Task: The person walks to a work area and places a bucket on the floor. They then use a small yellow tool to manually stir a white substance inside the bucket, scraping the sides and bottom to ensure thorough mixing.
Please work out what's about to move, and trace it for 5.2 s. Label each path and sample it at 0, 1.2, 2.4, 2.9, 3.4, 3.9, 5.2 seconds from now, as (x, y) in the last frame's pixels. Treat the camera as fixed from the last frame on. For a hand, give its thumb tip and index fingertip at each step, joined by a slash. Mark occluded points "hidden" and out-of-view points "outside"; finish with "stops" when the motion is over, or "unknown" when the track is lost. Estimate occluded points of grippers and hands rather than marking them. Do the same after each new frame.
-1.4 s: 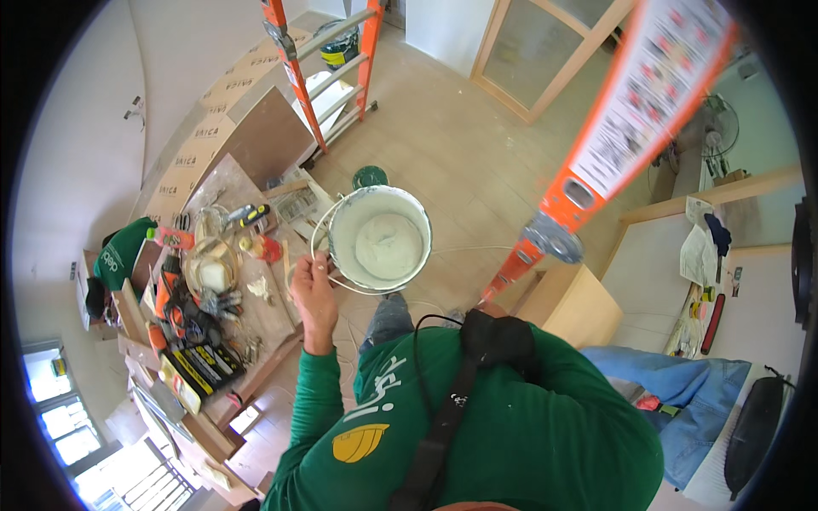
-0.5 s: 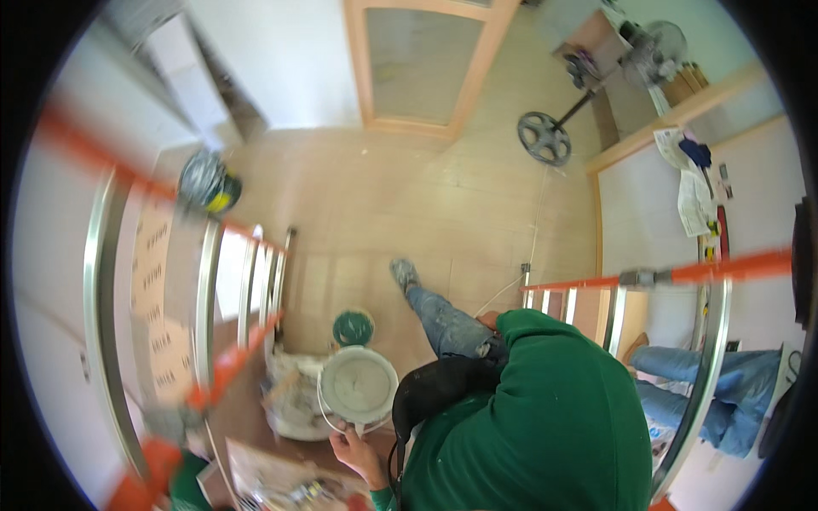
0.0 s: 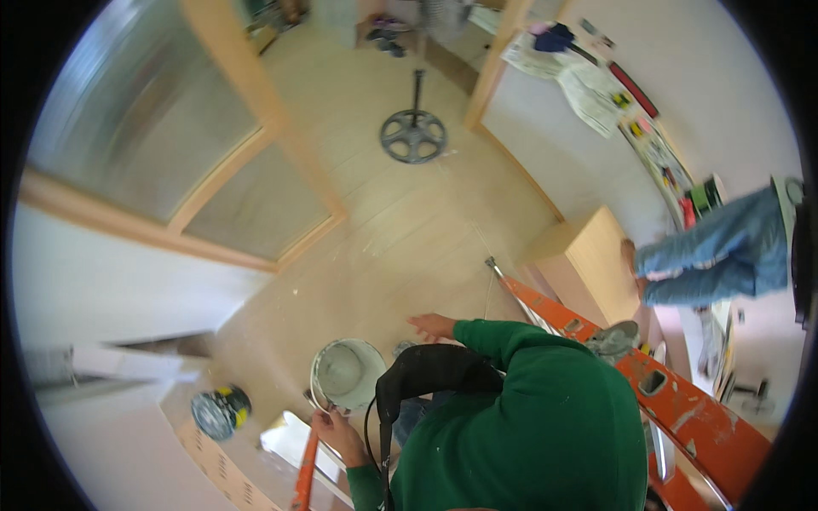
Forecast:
small paint bucket with white interior: (348, 376) (377, 385) (182, 376) (184, 385) (175, 387) (183, 442) (176, 463)
left hand: (333, 412)/(326, 406) (140, 286)/(167, 346) unknown
right hand: (408, 323)/(409, 324) (354, 402)/(359, 399) (170, 357)/(173, 355) (172, 365)/(173, 363) (169, 364)/(170, 362) (170, 426)/(173, 425) (165, 453)/(168, 453)

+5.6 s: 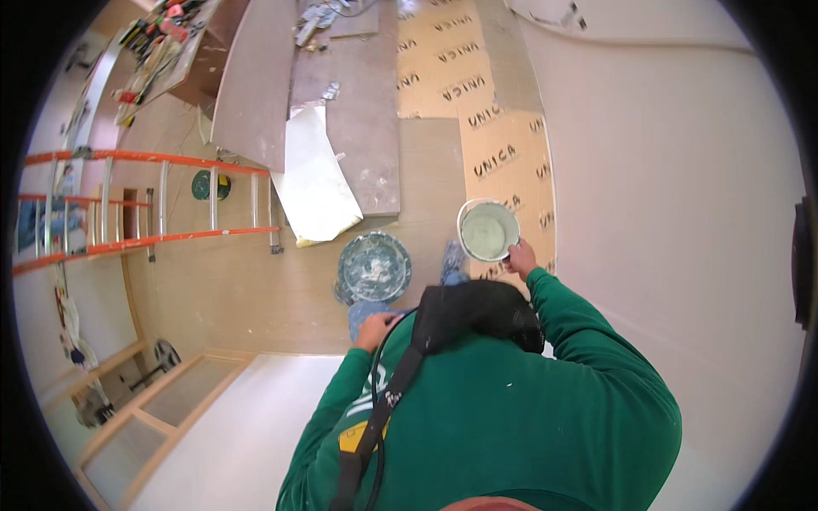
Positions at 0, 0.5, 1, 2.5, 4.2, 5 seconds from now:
small paint bucket with white interior: (488, 231) (448, 171) (370, 162) stops
large green tool bucket with yellow label: (374, 267) (374, 267) (374, 267) (407, 259) (411, 260) (421, 249)
paint-spattered green bucket lid: (374, 267) (374, 267) (374, 267) (408, 263) (425, 276) (428, 299)
left hand: (399, 319)/(394, 315) (425, 317)/(429, 319) (385, 304)/(387, 312) (388, 292)/(385, 297) (423, 265)/(409, 260) (431, 313)/(420, 308)
right hand: (509, 247)/(509, 239) (476, 177)/(474, 170) (389, 159)/(390, 161) (440, 252)/(449, 250) (390, 267)/(398, 257) (403, 214)/(408, 209)

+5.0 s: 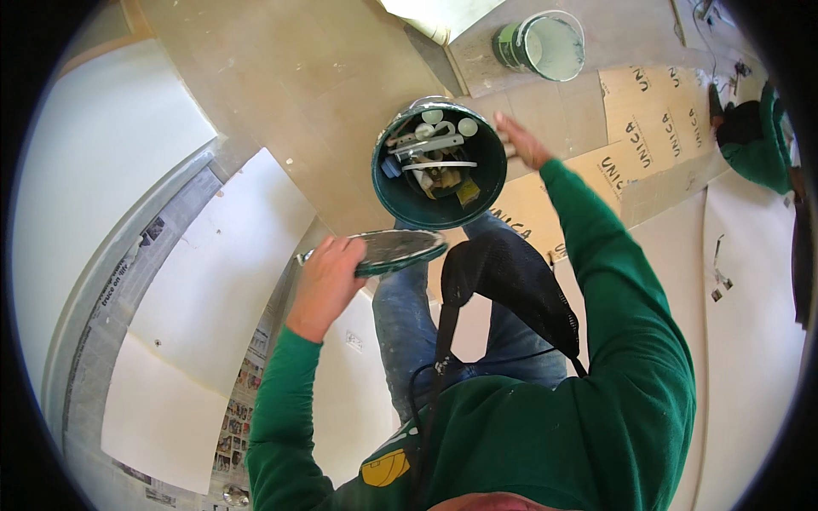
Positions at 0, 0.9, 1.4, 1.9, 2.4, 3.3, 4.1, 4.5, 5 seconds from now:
small paint bucket with white interior: (542, 46) (542, 46) (542, 46) (542, 46) (542, 46) (542, 46) (523, 63) (528, 75) (513, 69)
large green tool bucket with yellow label: (438, 164) (352, 46) (349, 42) (346, 47) stops
paint-spattered green bucket lid: (381, 252) (261, 123) (286, 90) (284, 101) (279, 108) (279, 108) hidden hidden hidden
putty knife with yellow and black handle: hidden hidden hidden hidden hidden (557, 53) (564, 91) (530, 121) (547, 106)
left hand: (361, 277)/(359, 259) (263, 129)/(250, 139) (281, 92)/(268, 90) (275, 98)/(257, 98) (352, 72)/(346, 75) (521, 84)/(507, 79) (522, 50)/(512, 34) (533, 78)/(539, 61) (506, 57)/(504, 38)
right hand: (493, 121)/(492, 119) (413, 65)/(419, 52) (408, 54)/(414, 49) (404, 59)/(414, 51) (445, 68)/(439, 67) (550, 59)/(541, 55) (573, 103)/(571, 85) (542, 129)/(543, 116) (554, 122)/(552, 109)

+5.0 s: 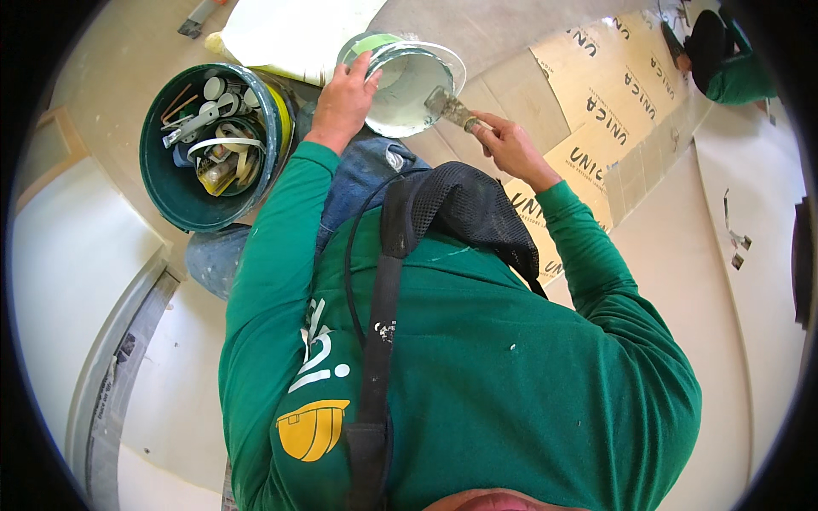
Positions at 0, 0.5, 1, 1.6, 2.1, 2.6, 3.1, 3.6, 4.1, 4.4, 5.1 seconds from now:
small paint bucket with white interior: (401, 86) (400, 82) (398, 86) (420, 75) (398, 72) (386, 71) (394, 72) (393, 72) (392, 72) (385, 68) (384, 72)
putty knife with yellow and black handle: (460, 115) (406, 99) (424, 101) (413, 111) (392, 74) (380, 79) (388, 81) (385, 79) (385, 81) (380, 78) (378, 81)
left hand: (380, 77)/(371, 54) (363, 74)/(365, 56) (380, 81)/(380, 63) (390, 71)/(389, 47) (354, 61)/(354, 42) (343, 60)/(343, 45) (350, 59)/(351, 42) (351, 59)/(352, 42) (352, 57)/(354, 39) (343, 58)/(344, 42) (342, 60)/(342, 44)
right hand: (474, 132)/(469, 116) (410, 116)/(405, 107) (420, 97)/(418, 104) (431, 124)/(417, 106) (404, 81)/(402, 78) (400, 93)/(398, 91) (406, 91)/(410, 92) (405, 90)/(402, 83) (407, 84)/(402, 79) (419, 89)/(411, 88) (388, 93)/(390, 96)

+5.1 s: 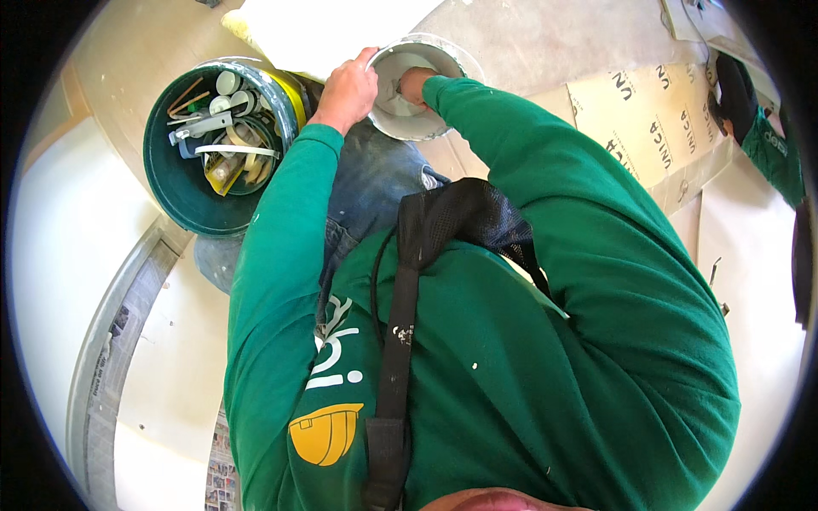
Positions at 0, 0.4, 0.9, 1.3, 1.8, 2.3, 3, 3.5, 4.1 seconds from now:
putty knife with yellow and black handle: (404, 87) (404, 93) (384, 89) (414, 104) (407, 103) (411, 90) (404, 97) (413, 105) (412, 104)
right hand: (412, 103)/(414, 105) (409, 106)/(410, 105) (387, 94)/(389, 97) (407, 104)/(410, 99) (396, 101)/(395, 97) (405, 83)/(407, 79) (395, 89)/(401, 91) (391, 90)/(401, 104) (397, 77)/(396, 93)

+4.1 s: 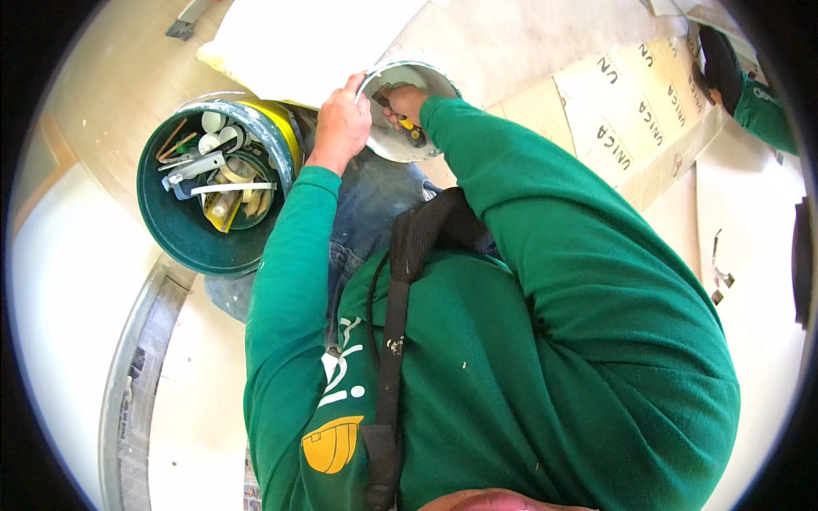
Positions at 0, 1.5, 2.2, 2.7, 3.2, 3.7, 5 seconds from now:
putty knife with yellow and black handle: (400, 115) (392, 119) (375, 83) (388, 115) (388, 118) (391, 116) (382, 121)
left hand: (361, 95)/(362, 73) (358, 90)/(357, 69) (359, 79)/(355, 62) stops
right hand: (381, 90)/(382, 106) (384, 125)/(383, 111) (369, 83)/(366, 91) (380, 120)/(383, 118) (373, 103)/(382, 114) (382, 119)/(382, 121) (367, 103)/(368, 113)

